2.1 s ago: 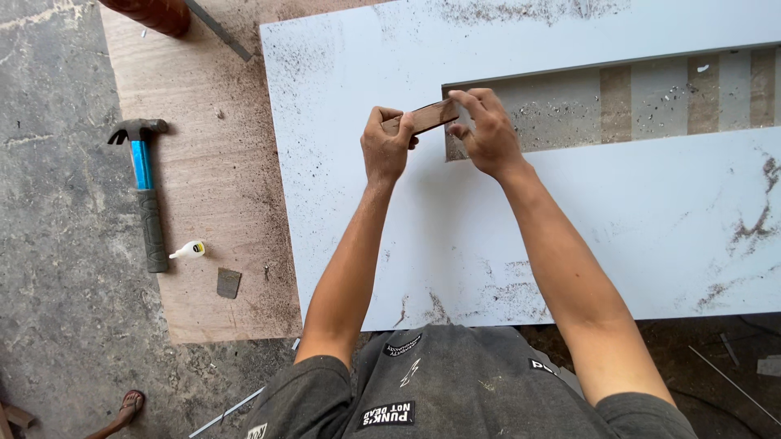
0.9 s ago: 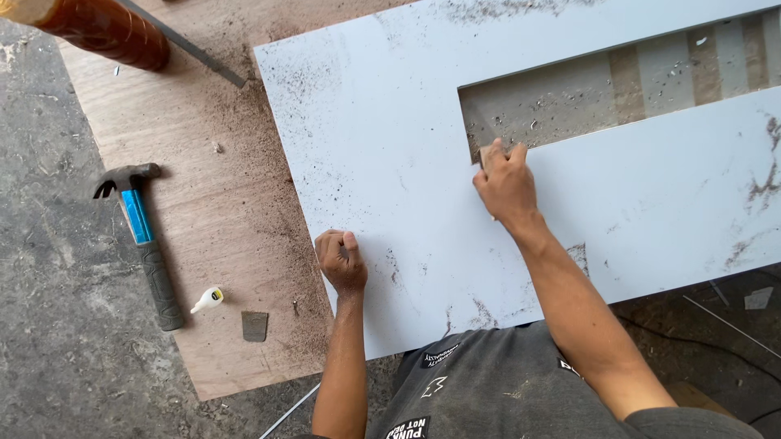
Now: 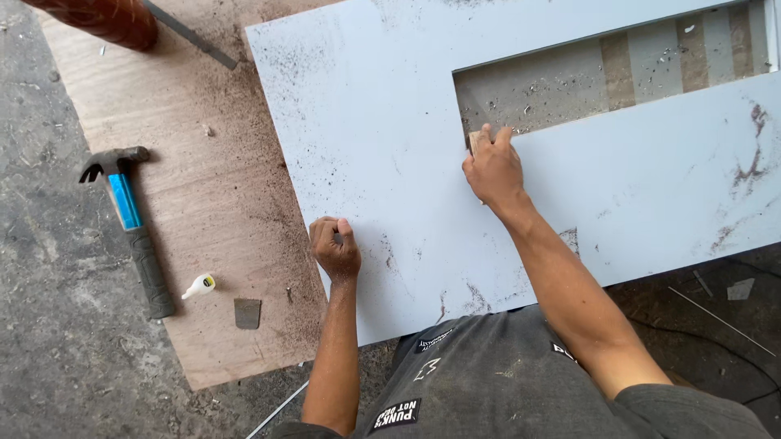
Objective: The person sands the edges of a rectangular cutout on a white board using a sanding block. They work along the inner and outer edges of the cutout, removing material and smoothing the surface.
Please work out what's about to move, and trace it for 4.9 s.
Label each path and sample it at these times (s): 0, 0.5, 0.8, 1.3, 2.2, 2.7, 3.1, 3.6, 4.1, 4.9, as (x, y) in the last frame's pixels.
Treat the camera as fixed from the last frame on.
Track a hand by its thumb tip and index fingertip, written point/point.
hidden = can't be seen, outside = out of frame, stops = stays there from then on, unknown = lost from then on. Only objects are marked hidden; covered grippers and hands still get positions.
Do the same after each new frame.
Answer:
wooden sanding block: (477, 144) (479, 140) (477, 145) (514, 201) (574, 214) (460, 139) (456, 143) (456, 155) stops
left hand: (340, 218)/(346, 237) (344, 217)/(348, 236) (345, 216)/(350, 235) (446, 195)/(441, 186) (488, 196)/(482, 159) (476, 140)/(464, 154) (456, 140)/(452, 154) (453, 157)/(447, 167) (459, 154)/(454, 170) (459, 142)/(451, 158)
right hand: (472, 158)/(487, 128) (471, 154)/(486, 123) (471, 157)/(484, 129) (500, 190)/(510, 168) (578, 198)/(589, 158) (485, 132)/(465, 112) (485, 137)/(467, 119) (480, 138)/(470, 128) (482, 143)/(472, 127) (478, 148)/(471, 130)

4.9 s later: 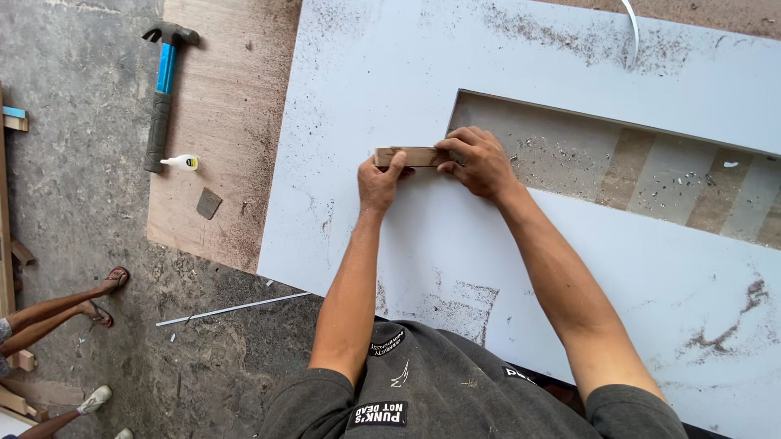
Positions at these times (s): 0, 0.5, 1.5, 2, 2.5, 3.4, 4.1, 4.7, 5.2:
wooden sanding block: (411, 157) (426, 156) (420, 156) (440, 121) (428, 75) (435, 82) (448, 85) (479, 40) (476, 41)
left hand: (412, 150)/(406, 162) (427, 152)/(419, 163) (420, 153)/(412, 159) (435, 113)/(426, 126) (415, 59)/(408, 80) (421, 71)/(414, 88) (440, 69)/(432, 86) (482, 20)/(482, 26) (478, 28)/(475, 32)
right hand: (437, 167)/(438, 147) (450, 166)/(450, 147) (446, 163)/(445, 146) (462, 138)/(472, 113) (444, 95)/(457, 77) (455, 96)/(465, 78) (464, 107)/(478, 90) (473, 71)/(485, 59) (465, 78)/(489, 44)

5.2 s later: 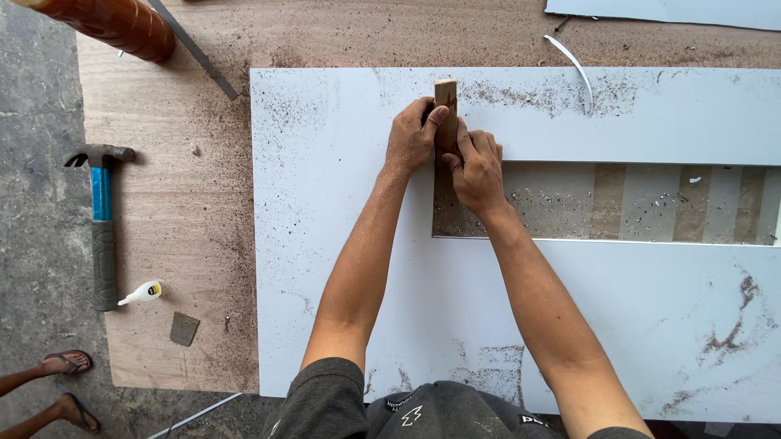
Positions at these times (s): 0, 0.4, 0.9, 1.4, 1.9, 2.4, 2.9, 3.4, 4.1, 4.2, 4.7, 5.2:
wooden sanding block: (445, 117) (447, 116) (447, 120) (472, 134) (415, 166) (417, 160) (407, 161) (412, 181) (415, 175) (428, 150) (435, 130) (435, 137)
left hand: (445, 106)/(440, 107) (448, 103)/(442, 104) (447, 108)/(439, 107) (471, 121)/(466, 124) (410, 160)/(404, 164) (420, 157)/(411, 171) (414, 154)/(407, 168) (420, 176)/(415, 188) (422, 167)/(417, 182) (433, 145)/(421, 152) (444, 119)/(425, 135) (444, 126)/(423, 147)
right hand: (443, 154)/(459, 118) (440, 153)/(458, 118) (439, 157)/(457, 123) (473, 160)/(485, 128) (434, 182)/(440, 164) (442, 180)/(444, 165) (434, 177)/(434, 161) (441, 197)/(442, 181) (438, 191)/(443, 168) (435, 180)/(447, 157) (438, 166)/(454, 154) (440, 169)/(455, 157)

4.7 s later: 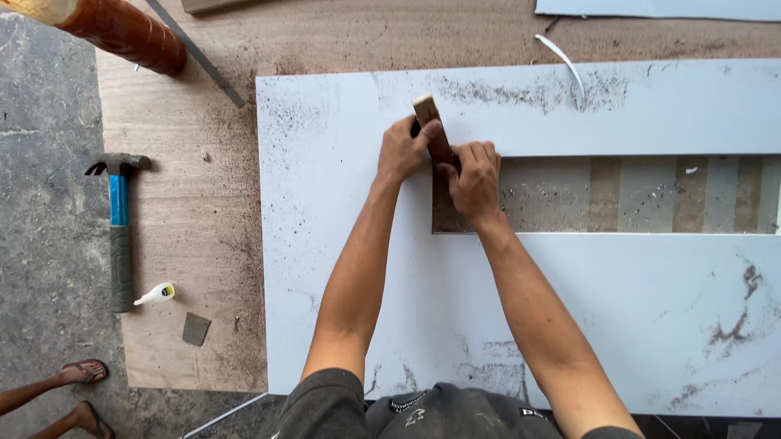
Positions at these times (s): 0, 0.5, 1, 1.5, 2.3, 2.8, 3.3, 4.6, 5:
wooden sanding block: (433, 130) (433, 137) (434, 147) (408, 166) (406, 160) (418, 162) (417, 226) (414, 181) (406, 201)
left hand: (441, 119)/(423, 135) (441, 126)/(422, 147) (443, 138)/(424, 157) (408, 160)/(401, 166) (405, 156)/(402, 166) (416, 158)/(413, 169) (416, 226)/(412, 238) (415, 181)/(408, 189) (407, 204)/(405, 211)
right hand: (436, 165)/(452, 153) (439, 168)/(453, 155) (444, 173)/(456, 160) (436, 179)/(439, 154) (431, 180)/(439, 163) (444, 177)/(449, 162) (446, 233)/(449, 220) (443, 187)/(444, 176) (437, 209)/(438, 193)

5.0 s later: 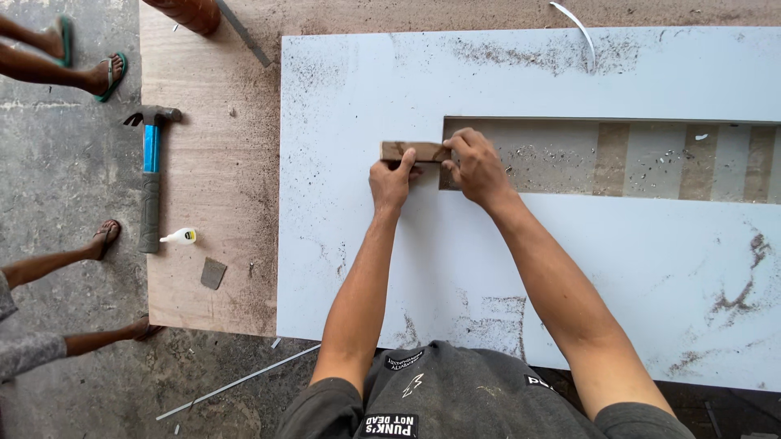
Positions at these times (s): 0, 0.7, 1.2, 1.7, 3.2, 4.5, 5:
wooden sanding block: (415, 151) (413, 123) (448, 70) (451, 77) (533, 242) outside outside
left hand: (415, 150)/(413, 161) (411, 122)/(383, 120) (444, 64)/(443, 54) (446, 71)/(443, 67) (497, 215)/(496, 192) outside (769, 195)/(753, 197)
right hand: (444, 163)/(446, 146) (441, 134)/(445, 119) (455, 102)/(466, 87) (451, 108)/(461, 95) (514, 262)/(536, 246) outside outside

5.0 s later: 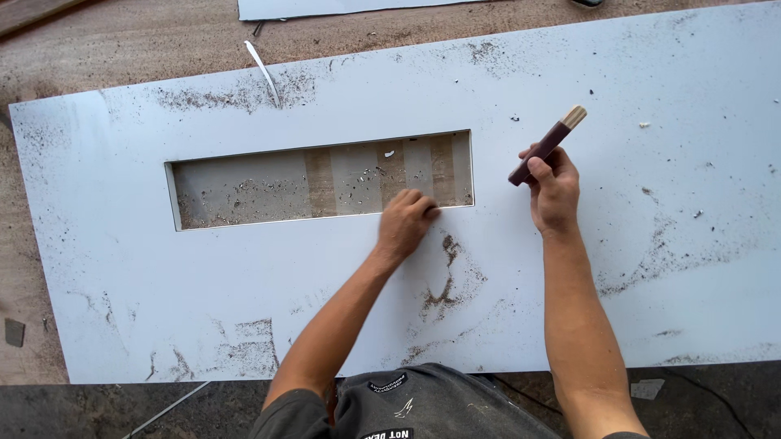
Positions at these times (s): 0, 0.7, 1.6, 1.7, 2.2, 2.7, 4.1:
wooden sanding block: (547, 145) (540, 158) (495, 119) (499, 110) (503, 109) (535, 115) (537, 119)
left hand: (440, 208)/(432, 210) (385, 210)/(381, 211) (424, 141)/(428, 145) (420, 175)/(419, 181) (418, 189)/(416, 194) (433, 166)/(433, 155) (445, 158)/(458, 116)
right hand: (532, 157)/(533, 146) (532, 174)/(523, 150) (484, 119)/(490, 128) (487, 109)/(493, 119) (493, 106)/(497, 120) (534, 108)/(528, 121) (537, 111)/(534, 124)

